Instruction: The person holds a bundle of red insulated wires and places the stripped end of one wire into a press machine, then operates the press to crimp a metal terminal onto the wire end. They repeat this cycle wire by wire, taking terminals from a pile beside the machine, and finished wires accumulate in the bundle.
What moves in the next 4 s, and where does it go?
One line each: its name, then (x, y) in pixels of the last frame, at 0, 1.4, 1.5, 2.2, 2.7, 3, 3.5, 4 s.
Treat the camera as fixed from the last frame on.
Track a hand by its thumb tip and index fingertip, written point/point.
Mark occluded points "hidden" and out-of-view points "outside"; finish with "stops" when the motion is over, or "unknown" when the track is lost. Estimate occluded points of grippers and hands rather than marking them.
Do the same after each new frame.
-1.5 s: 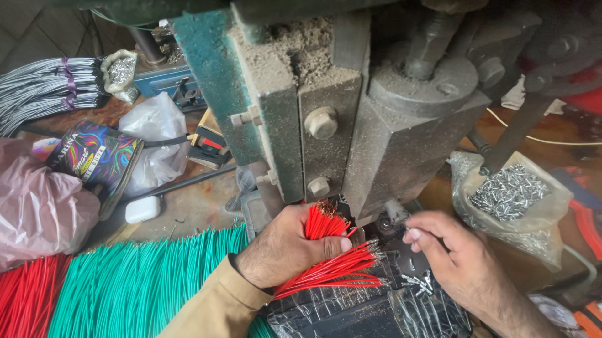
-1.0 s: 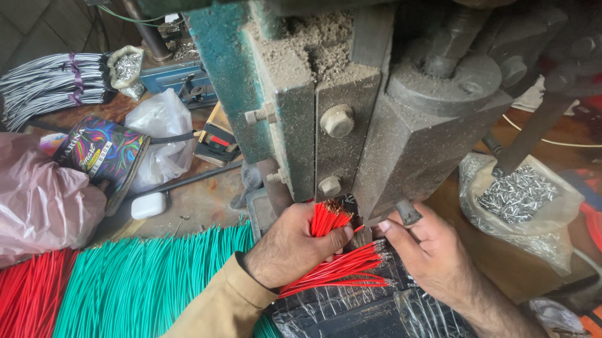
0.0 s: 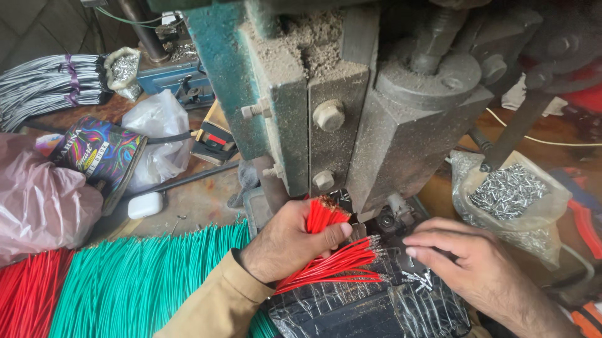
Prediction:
left hand: (347, 232)/(339, 236) (354, 241)/(346, 234) (353, 245)/(345, 236) (349, 233)/(343, 231) (347, 231)/(340, 234) (349, 233)/(341, 224) (355, 242)/(347, 234) (349, 236)/(342, 233)
right hand: (415, 255)/(409, 243) (391, 247)/(381, 238) (404, 256)/(394, 245) (408, 223)/(399, 215) (376, 225)/(375, 227) (376, 224)/(377, 227) (396, 248)/(385, 239) (421, 251)/(415, 245)

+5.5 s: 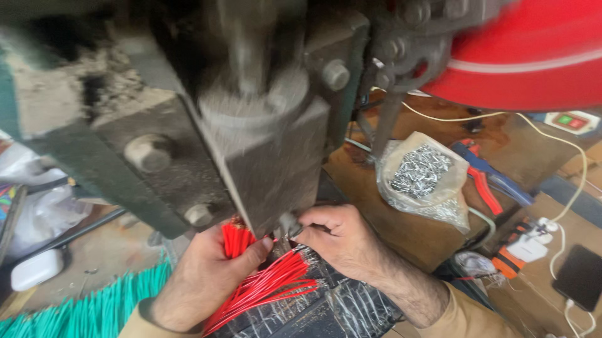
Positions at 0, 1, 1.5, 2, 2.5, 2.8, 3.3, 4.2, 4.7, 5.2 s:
bundle of red wires: (254, 272) (253, 270) (265, 267) (267, 265) (265, 264) (268, 262) stops
left hand: (267, 244)/(271, 231) (266, 250)/(268, 246) (276, 242)/(277, 241) (282, 239)/(279, 238) (284, 241)/(279, 240) (281, 235)/(277, 242) (283, 236)/(280, 234) (283, 233)/(277, 242) (279, 236)/(276, 242) (290, 250)/(284, 243)
right hand: (296, 234)/(294, 232) (341, 252)/(351, 245) (313, 228)/(308, 226) (314, 225)/(311, 225) (315, 236)/(306, 232) (373, 254)/(360, 249) (364, 247)/(359, 235) (317, 219)/(313, 217) (311, 223)/(307, 223) (371, 268)/(365, 259)

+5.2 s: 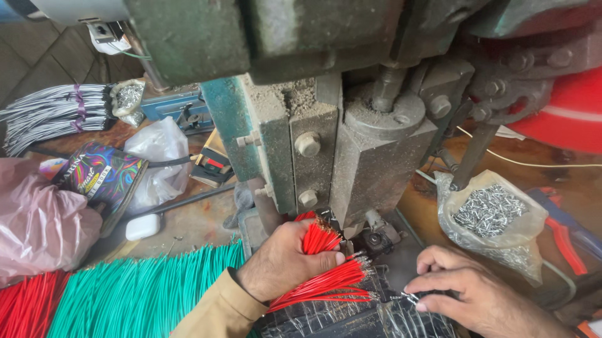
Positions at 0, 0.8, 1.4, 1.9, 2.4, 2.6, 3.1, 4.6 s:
small metal terminal: hidden (361, 238) (351, 240) (347, 239) hidden hidden hidden hidden
left hand: (341, 260)/(336, 252) (338, 247)/(332, 250) (338, 245)/(333, 248) (335, 244)/(330, 245) (340, 251)/(337, 247) (341, 249)/(336, 244) (340, 248)/(336, 249) (340, 255)/(334, 251)
right hand: (417, 302)/(411, 291) (383, 244)/(375, 240) (363, 243)/(359, 241) (360, 243)/(355, 241) (400, 289)/(399, 282) (404, 290)/(400, 281) (394, 255)/(387, 248) (415, 288)/(404, 275)

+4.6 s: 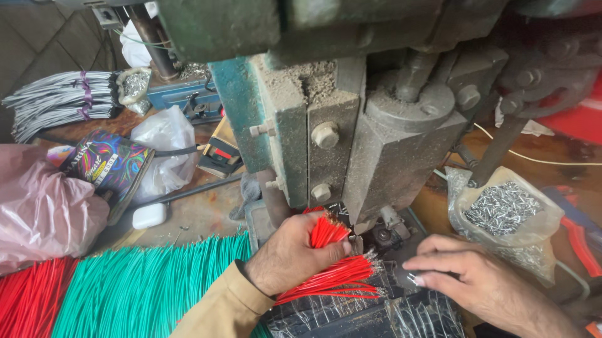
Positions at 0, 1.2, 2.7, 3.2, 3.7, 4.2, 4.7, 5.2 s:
left hand: (346, 249)/(341, 245) (345, 240)/(339, 245) (345, 240)/(339, 244) (343, 240)/(337, 244) (347, 262)/(341, 255) (338, 252)/(334, 232) (338, 244)/(334, 238) (331, 250)/(335, 240)
right hand: (421, 284)/(410, 271) (374, 240)/(370, 239) (380, 236)/(376, 234) (372, 239)/(372, 242) (373, 266)/(374, 257) (471, 213)/(467, 203) (503, 209)/(497, 201) (429, 282)/(416, 271)

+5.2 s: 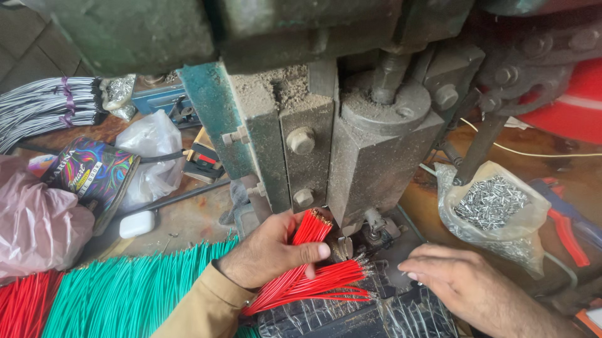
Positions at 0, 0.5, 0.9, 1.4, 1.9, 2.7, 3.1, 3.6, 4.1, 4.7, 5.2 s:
left hand: (324, 251)/(327, 241) (333, 246)/(334, 251) (335, 242)/(335, 247) (334, 242)/(332, 248) (340, 250)/(340, 250) (337, 247)/(335, 248) stops
right hand: (423, 278)/(410, 268) (419, 248)/(410, 237) (371, 238)/(361, 232) (366, 237)/(362, 238) (408, 263)/(403, 252) (374, 240)/(367, 232) (368, 240)/(365, 240) (408, 270)/(400, 260) (415, 283)/(421, 274) (426, 272)/(421, 251) (385, 240)/(376, 232)

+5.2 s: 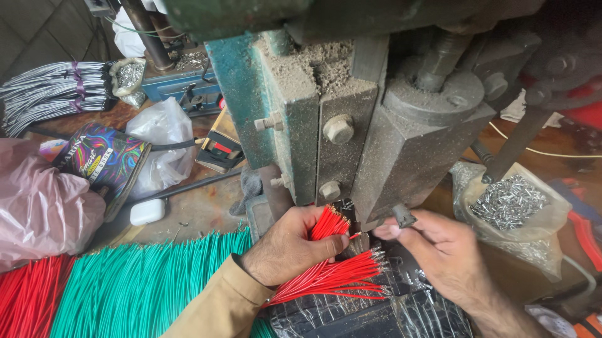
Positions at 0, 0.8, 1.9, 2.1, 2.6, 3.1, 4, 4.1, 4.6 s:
small metal terminal: hidden hidden hidden hidden hidden hidden (414, 264) (419, 251) (369, 230)
right hand: (396, 236)/(387, 228) (375, 238)/(369, 235) (434, 271)/(431, 263) (436, 264)/(431, 253) (392, 230)/(383, 220) (376, 233)/(375, 236) (425, 271)/(424, 257) (426, 260)/(427, 249) (386, 238)/(377, 230)

